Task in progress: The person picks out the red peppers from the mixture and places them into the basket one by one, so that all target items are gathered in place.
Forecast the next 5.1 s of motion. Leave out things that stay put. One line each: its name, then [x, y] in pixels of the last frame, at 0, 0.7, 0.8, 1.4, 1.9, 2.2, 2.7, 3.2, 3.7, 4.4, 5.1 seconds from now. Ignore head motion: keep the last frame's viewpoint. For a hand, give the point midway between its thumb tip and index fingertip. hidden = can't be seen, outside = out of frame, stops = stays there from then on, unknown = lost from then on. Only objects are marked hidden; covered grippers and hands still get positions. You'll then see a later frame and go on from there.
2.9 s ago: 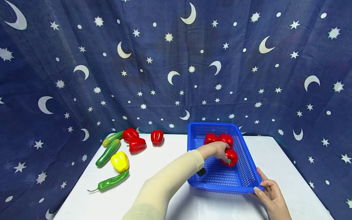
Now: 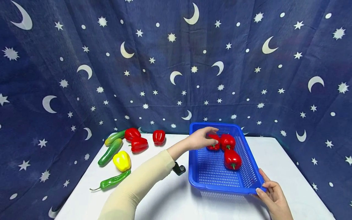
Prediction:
red bell pepper: [159, 137] [159, 137] [159, 137] [159, 137] [159, 137] [159, 137] [160, 137] [160, 137] [159, 137] [162, 139] [166, 146]
left hand: [219, 136] [189, 129] [184, 129] [168, 130] [161, 132] [162, 132] [162, 132] [161, 133] [160, 135] [163, 138] [166, 145]

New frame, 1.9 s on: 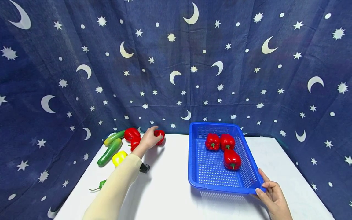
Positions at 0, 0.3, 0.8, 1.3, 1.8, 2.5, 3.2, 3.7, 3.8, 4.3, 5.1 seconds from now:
red bell pepper: [159, 137] [159, 137] [159, 137] [159, 137] [159, 137] [162, 139] [165, 146] [166, 149] stops
left hand: [160, 132] [161, 132] [161, 132] [161, 133] [159, 135] [162, 138] [166, 145] stops

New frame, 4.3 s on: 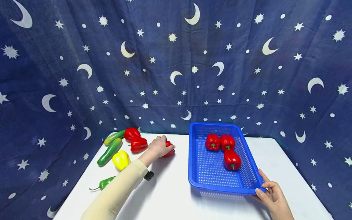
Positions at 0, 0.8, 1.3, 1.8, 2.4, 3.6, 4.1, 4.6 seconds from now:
red bell pepper: [167, 149] [166, 150] [165, 149] [166, 150] [167, 142] [191, 137] [203, 141] [214, 149]
left hand: [170, 145] [168, 146] [166, 147] [166, 146] [168, 139] [194, 134] [207, 139] [217, 148]

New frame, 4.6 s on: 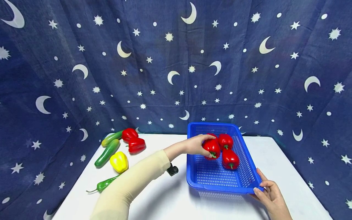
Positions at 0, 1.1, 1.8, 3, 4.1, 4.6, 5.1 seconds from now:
red bell pepper: [212, 149] [213, 157] stops
left hand: [215, 148] [217, 157] [214, 157] [216, 156] [214, 150] [214, 140] [201, 131]

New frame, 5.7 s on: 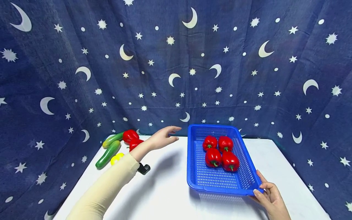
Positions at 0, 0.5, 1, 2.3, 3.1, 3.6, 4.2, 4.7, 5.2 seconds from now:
red bell pepper: [137, 146] [137, 146] [137, 146] [139, 146] [145, 148] [154, 150] stops
left hand: [181, 134] [163, 139] [150, 142] [140, 147] [146, 148] [155, 150] [157, 150] [155, 147] [155, 150]

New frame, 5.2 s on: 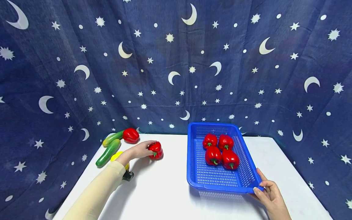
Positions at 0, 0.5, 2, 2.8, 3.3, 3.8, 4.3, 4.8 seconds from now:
red bell pepper: [156, 150] [156, 151] [158, 146] [178, 134] [200, 144] [220, 156] [232, 167] [238, 174]
left hand: [155, 148] [157, 148] [159, 143] [178, 132] [204, 142] [224, 155] [236, 166] [241, 173]

